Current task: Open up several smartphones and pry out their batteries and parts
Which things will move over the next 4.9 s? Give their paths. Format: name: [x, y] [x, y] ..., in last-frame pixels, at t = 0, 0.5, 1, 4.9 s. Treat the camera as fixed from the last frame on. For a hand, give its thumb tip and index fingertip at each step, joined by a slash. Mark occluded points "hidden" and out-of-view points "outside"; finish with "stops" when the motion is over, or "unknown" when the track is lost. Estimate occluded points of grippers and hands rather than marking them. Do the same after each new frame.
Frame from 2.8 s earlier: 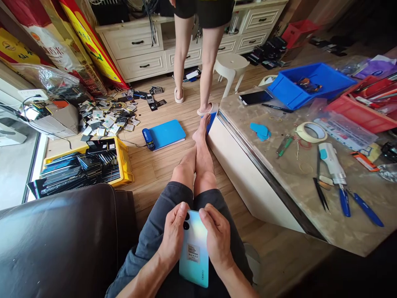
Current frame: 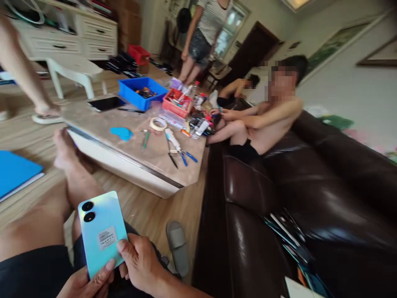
light blue smartphone: [103, 234] [251, 215] [197, 220] hidden
right hand: [120, 242]/[117, 263] [248, 229]/[244, 228] [233, 213]/[229, 205] unknown

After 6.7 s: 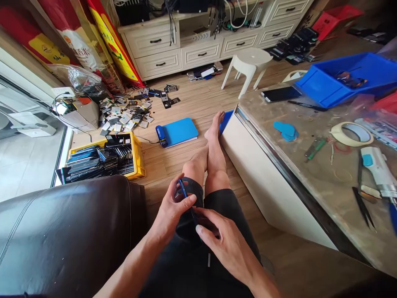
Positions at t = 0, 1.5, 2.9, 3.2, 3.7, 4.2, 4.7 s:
dark blue smartphone: [188, 203] [205, 234] [212, 226] [225, 224] [210, 220] [203, 205] [213, 187]
blue phone back cover with black inside: [186, 201] [203, 234] [181, 223] [192, 220] hidden hidden hidden
black phone battery: hidden hidden [211, 232] [224, 228] [209, 223] [202, 211] hidden
left hand: [196, 195]/[184, 175] [216, 223]/[205, 199] [195, 210]/[192, 199] [202, 211]/[201, 201] [209, 215]/[211, 212] [209, 192]/[209, 187] [265, 113]/[259, 117]
right hand: [198, 225]/[190, 209] [212, 207]/[205, 197] [219, 200]/[215, 191] [231, 195]/[227, 191] [225, 195]/[218, 194] [391, 182]/[377, 181] [301, 156]/[308, 148]

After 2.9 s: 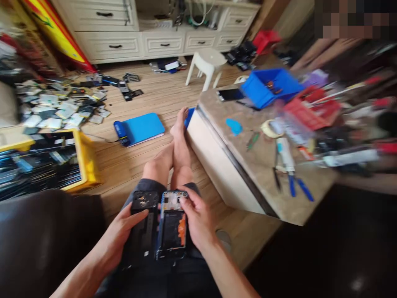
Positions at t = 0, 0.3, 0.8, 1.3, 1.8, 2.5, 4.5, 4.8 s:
dark blue smartphone: [173, 223] [186, 219] [170, 219] [165, 204] [175, 184] hidden [166, 214] [165, 218]
blue phone back cover with black inside: [140, 229] [152, 223] hidden hidden hidden hidden [166, 257] [161, 264]
black phone battery: [172, 230] [184, 223] [169, 222] [164, 211] hidden hidden [165, 218] [164, 223]
left hand: [156, 211]/[154, 200] [162, 211]/[163, 200] [170, 214]/[175, 208] [169, 190]/[173, 184] [216, 111]/[213, 114] [218, 105]/[214, 103] [155, 200]/[186, 216] [152, 203]/[184, 217]
right hand: [180, 196]/[177, 188] [190, 190]/[188, 185] [182, 192]/[177, 191] [291, 162]/[285, 162] [244, 147]/[249, 140] [295, 161]/[297, 163] unknown

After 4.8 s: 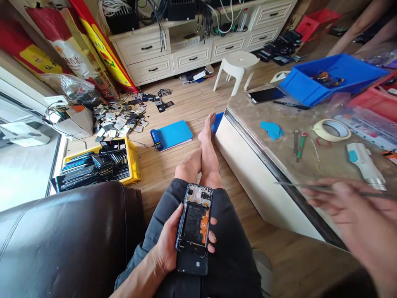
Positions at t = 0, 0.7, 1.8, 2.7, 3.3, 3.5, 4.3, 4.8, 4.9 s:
dark blue smartphone: [195, 218] [196, 224] [202, 228] [206, 229] [205, 237] [207, 233] [201, 234] [209, 223] [216, 217]
blue phone back cover with black inside: [192, 260] [189, 263] [190, 263] [189, 262] [189, 271] [192, 267] [195, 269] hidden hidden
black phone battery: [194, 223] [195, 229] [200, 233] [203, 234] [203, 243] [205, 238] [200, 235] [209, 225] [216, 223]
thin metal pry tool: hidden [234, 208] [236, 239] [228, 194] [210, 204] [212, 203] [202, 204] [207, 191] [213, 190]
left hand: [184, 202]/[214, 221] [185, 206]/[215, 230] [192, 209]/[217, 236] [197, 211]/[222, 244] [195, 215]/[220, 250] [196, 211]/[222, 244] [191, 210]/[218, 233] [200, 192]/[225, 206] [206, 189]/[224, 198]

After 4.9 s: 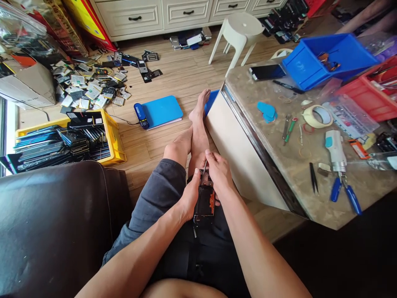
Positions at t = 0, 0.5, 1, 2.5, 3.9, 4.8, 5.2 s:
dark blue smartphone: [205, 195] [203, 197] [206, 200] hidden [205, 197] [211, 189] [208, 193]
black phone battery: [205, 200] [202, 202] [206, 205] hidden hidden hidden [228, 192]
thin metal pry tool: [204, 171] [208, 179] [214, 183] [220, 195] hidden [346, 143] [346, 143]
left hand: [197, 169]/[213, 178] [198, 170]/[211, 177] [202, 171]/[223, 192] unknown
right hand: [204, 148]/[202, 162] [214, 155]/[209, 168] [217, 158]/[212, 169] [225, 167]/[216, 179] [279, 144]/[277, 141] [219, 190]/[215, 203] [234, 180]/[222, 191]

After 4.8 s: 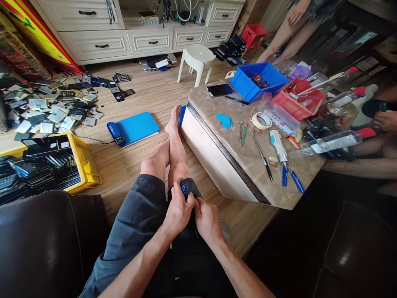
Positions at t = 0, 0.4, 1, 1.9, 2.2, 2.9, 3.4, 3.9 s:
dark blue smartphone: [187, 197] [184, 201] [183, 205] [176, 196] [165, 195] [160, 203] [140, 181] [158, 189]
blue phone back cover with black inside: hidden hidden hidden hidden hidden [167, 228] [178, 200] [159, 187]
black phone battery: hidden [202, 196] [198, 197] [196, 175] hidden hidden hidden hidden
left hand: [192, 192]/[185, 180] [186, 186]/[185, 184] [196, 195]/[192, 187] [168, 183]/[184, 190] [146, 179]/[171, 182] [137, 173]/[164, 175] [116, 161]/[145, 157] [141, 168]/[150, 160]
right hand: [194, 197]/[193, 210] [205, 184]/[198, 196] [194, 190]/[192, 190] [181, 167]/[190, 172] [102, 122]/[109, 125] [170, 195]/[153, 211] [184, 192]/[168, 206] [157, 198]/[163, 177]

